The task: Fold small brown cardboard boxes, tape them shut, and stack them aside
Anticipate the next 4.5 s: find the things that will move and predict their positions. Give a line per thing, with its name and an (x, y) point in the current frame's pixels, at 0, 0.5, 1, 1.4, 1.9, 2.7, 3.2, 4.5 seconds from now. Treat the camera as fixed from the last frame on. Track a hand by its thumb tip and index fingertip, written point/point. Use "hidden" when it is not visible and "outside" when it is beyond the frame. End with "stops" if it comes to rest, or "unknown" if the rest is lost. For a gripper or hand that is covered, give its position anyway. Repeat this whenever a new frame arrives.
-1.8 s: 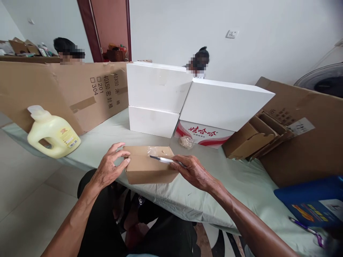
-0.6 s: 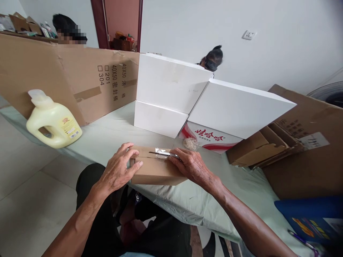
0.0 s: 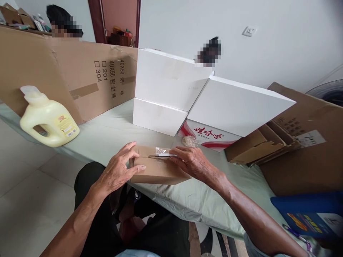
small brown cardboard box: (158, 166) (158, 167) (158, 166) (156, 165) (157, 169) (156, 171) (155, 171) (153, 177)
white utility knife: (167, 156) (168, 155) (168, 155) (209, 153) (215, 193) stops
left hand: (142, 164)/(138, 160) (142, 165)/(141, 160) (144, 173)/(141, 158) (141, 172)/(136, 159) (142, 174)/(141, 164) (143, 153)/(143, 157) (154, 159)/(153, 163) (148, 142)/(147, 146)
right hand: (171, 155)/(174, 161) (170, 154)/(173, 159) (171, 152)/(176, 159) (204, 155)/(204, 158) (198, 174)/(195, 167) (174, 171)/(174, 166) (172, 162)/(168, 163) (174, 156)/(169, 150)

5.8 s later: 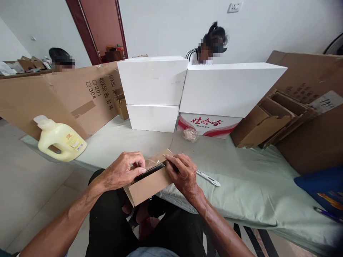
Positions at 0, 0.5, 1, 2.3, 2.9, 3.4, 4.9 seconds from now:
small brown cardboard box: (148, 180) (151, 185) (151, 189) (150, 178) (149, 170) (152, 169) (149, 166)
strip of clear tape: (151, 163) (156, 167) (158, 165) (158, 152) (195, 134) (192, 135) hidden
left hand: (143, 167)/(140, 172) (151, 174)/(147, 176) (153, 168)/(152, 168) (157, 158)/(153, 158) (131, 161)/(134, 160) (143, 151)/(154, 153) (126, 164)/(120, 162)
right hand: (169, 158)/(165, 159) (173, 165)/(169, 164) (175, 169)/(170, 168) (161, 156)/(161, 160) (192, 129)/(195, 131) (192, 136)/(196, 136) (169, 169)/(175, 158)

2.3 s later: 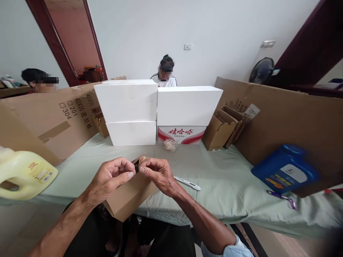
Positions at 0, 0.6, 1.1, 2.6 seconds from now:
small brown cardboard box: (130, 194) (131, 186) (134, 185) (130, 182)
strip of clear tape: (136, 166) (173, 143) (171, 145) hidden
left hand: (136, 172)/(133, 172) (111, 180)/(115, 178) (123, 167)/(135, 168) (105, 184)/(99, 184)
right hand: (138, 169)/(140, 174) (170, 139)/(173, 140) (171, 145)/(175, 145) (150, 181)/(154, 169)

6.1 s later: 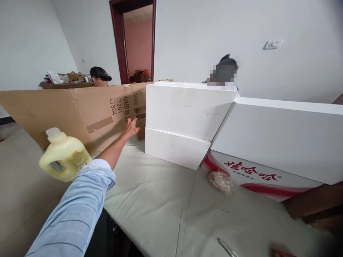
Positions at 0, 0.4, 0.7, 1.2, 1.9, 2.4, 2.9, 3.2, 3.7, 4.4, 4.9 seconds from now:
small brown cardboard box: (139, 126) (140, 128) (138, 129) (116, 180) outside outside outside outside outside outside outside
left hand: (140, 127)/(137, 123) (142, 125)/(139, 122) (137, 126)/(133, 123) (92, 173)/(94, 175) (122, 238)/(110, 245) (125, 218)/(120, 227) outside outside/(139, 243) outside/(141, 253) (128, 238)/(136, 224) (129, 242)/(138, 225)

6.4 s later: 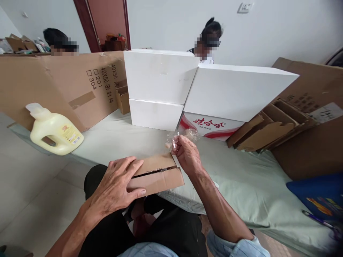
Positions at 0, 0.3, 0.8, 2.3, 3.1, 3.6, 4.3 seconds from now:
small brown cardboard box: (153, 176) (154, 173) (152, 175) (156, 183) (156, 183) (156, 183) (148, 190)
strip of clear tape: (172, 142) (176, 146) (176, 153) (174, 160) (172, 167) (171, 166) (190, 143)
left hand: (140, 185)/(143, 163) (140, 181)/(148, 157) (146, 165)/(149, 151) (170, 152)/(162, 154) (170, 157)/(167, 157) (166, 155)/(160, 153) (151, 180)/(158, 166)
right hand: (179, 134)/(175, 141) (183, 138)/(175, 147) (177, 143)/(169, 152) (172, 151)/(168, 161) (169, 160)/(165, 159) (170, 161)/(165, 158) (187, 138)/(182, 140)

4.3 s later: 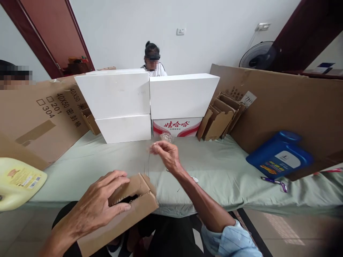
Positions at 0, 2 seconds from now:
small brown cardboard box: (119, 213) (113, 203)
left hand: (125, 200)/(130, 181) (91, 198)/(99, 199)

